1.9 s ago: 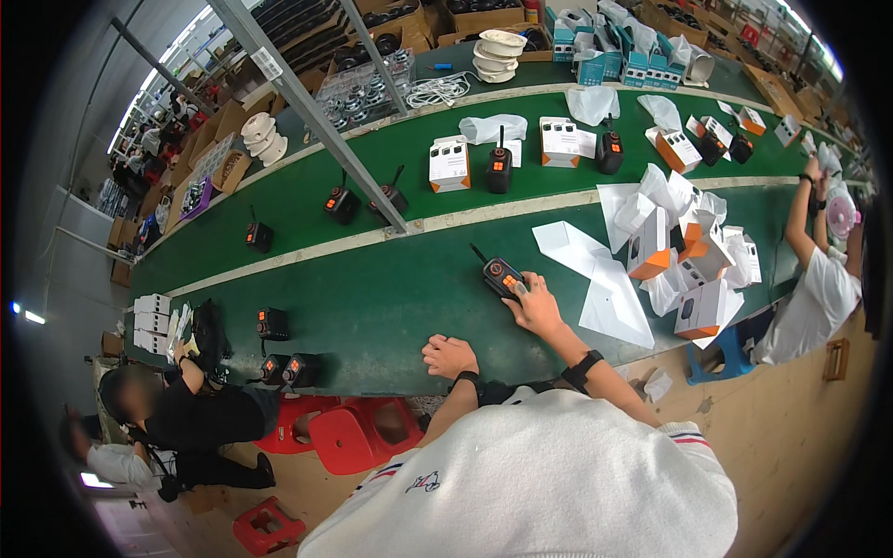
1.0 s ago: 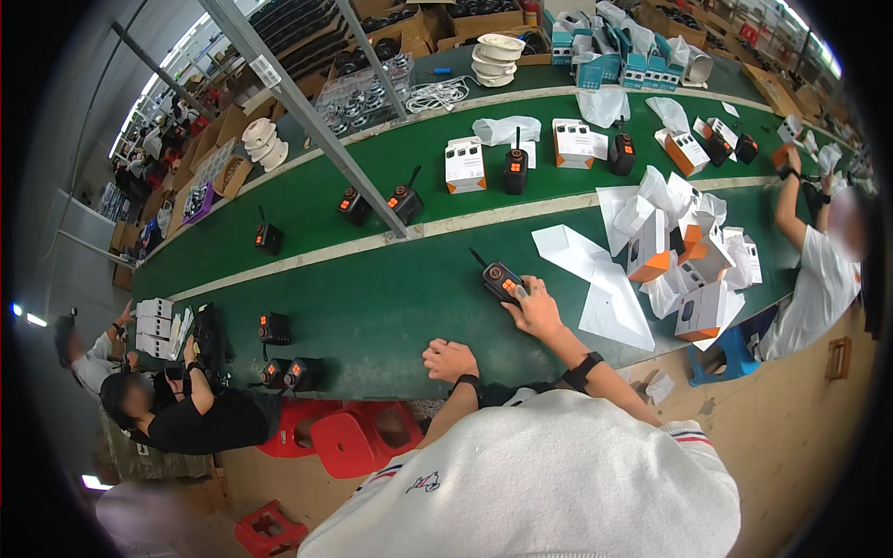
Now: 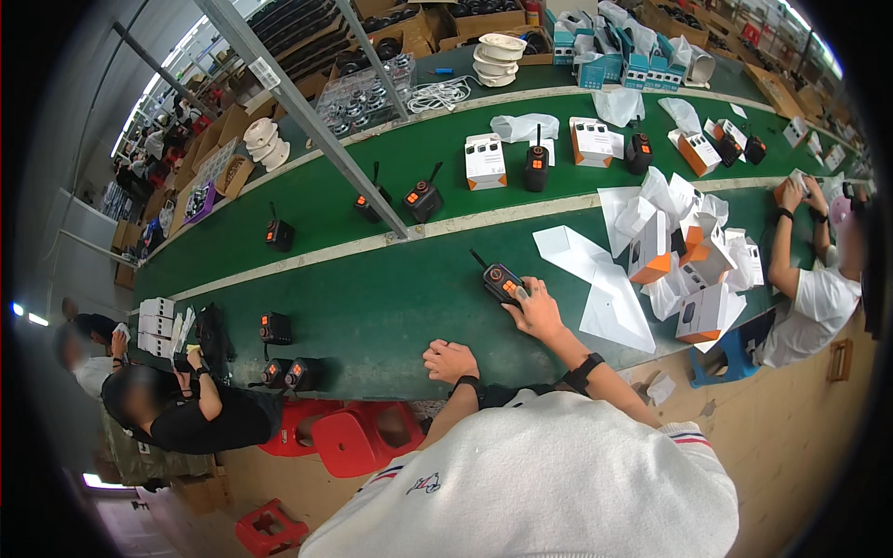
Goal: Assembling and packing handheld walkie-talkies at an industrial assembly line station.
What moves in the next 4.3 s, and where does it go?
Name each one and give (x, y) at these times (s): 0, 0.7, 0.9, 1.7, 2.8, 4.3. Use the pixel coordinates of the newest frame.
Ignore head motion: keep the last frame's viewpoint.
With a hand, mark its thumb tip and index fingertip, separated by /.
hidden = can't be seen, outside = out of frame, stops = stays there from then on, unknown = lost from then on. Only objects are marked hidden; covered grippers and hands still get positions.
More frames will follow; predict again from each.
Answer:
black and orange walkie-talkie: (504, 284) (504, 284) (504, 284) (504, 284) (499, 276) (409, 193)
black and orange walkie-talkie: (373, 204) (373, 204) (373, 204) (373, 204) (373, 204) (420, 165)

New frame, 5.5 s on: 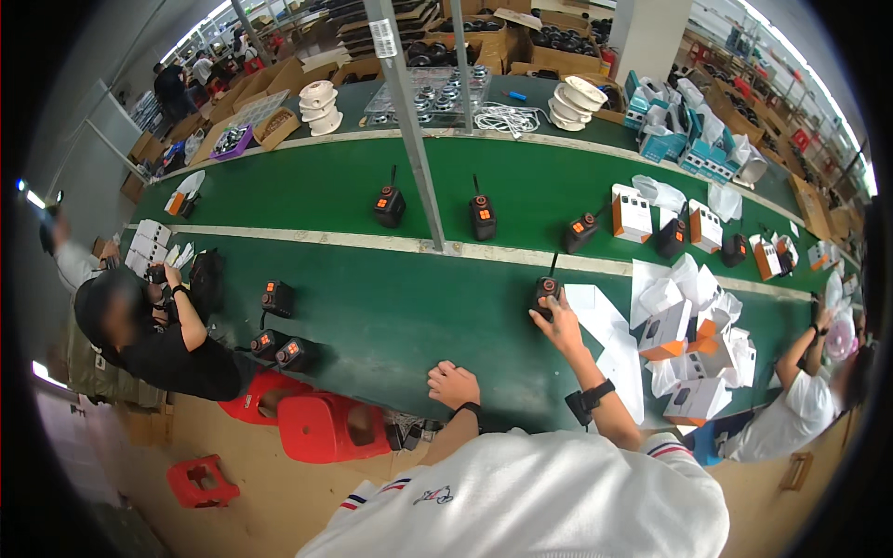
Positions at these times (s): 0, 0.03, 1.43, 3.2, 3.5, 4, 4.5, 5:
black and orange walkie-talkie: (546, 297) (549, 300) (576, 338) stops
right hand: (534, 308)/(544, 293) (535, 314)/(545, 299) (541, 346)/(549, 339) stops

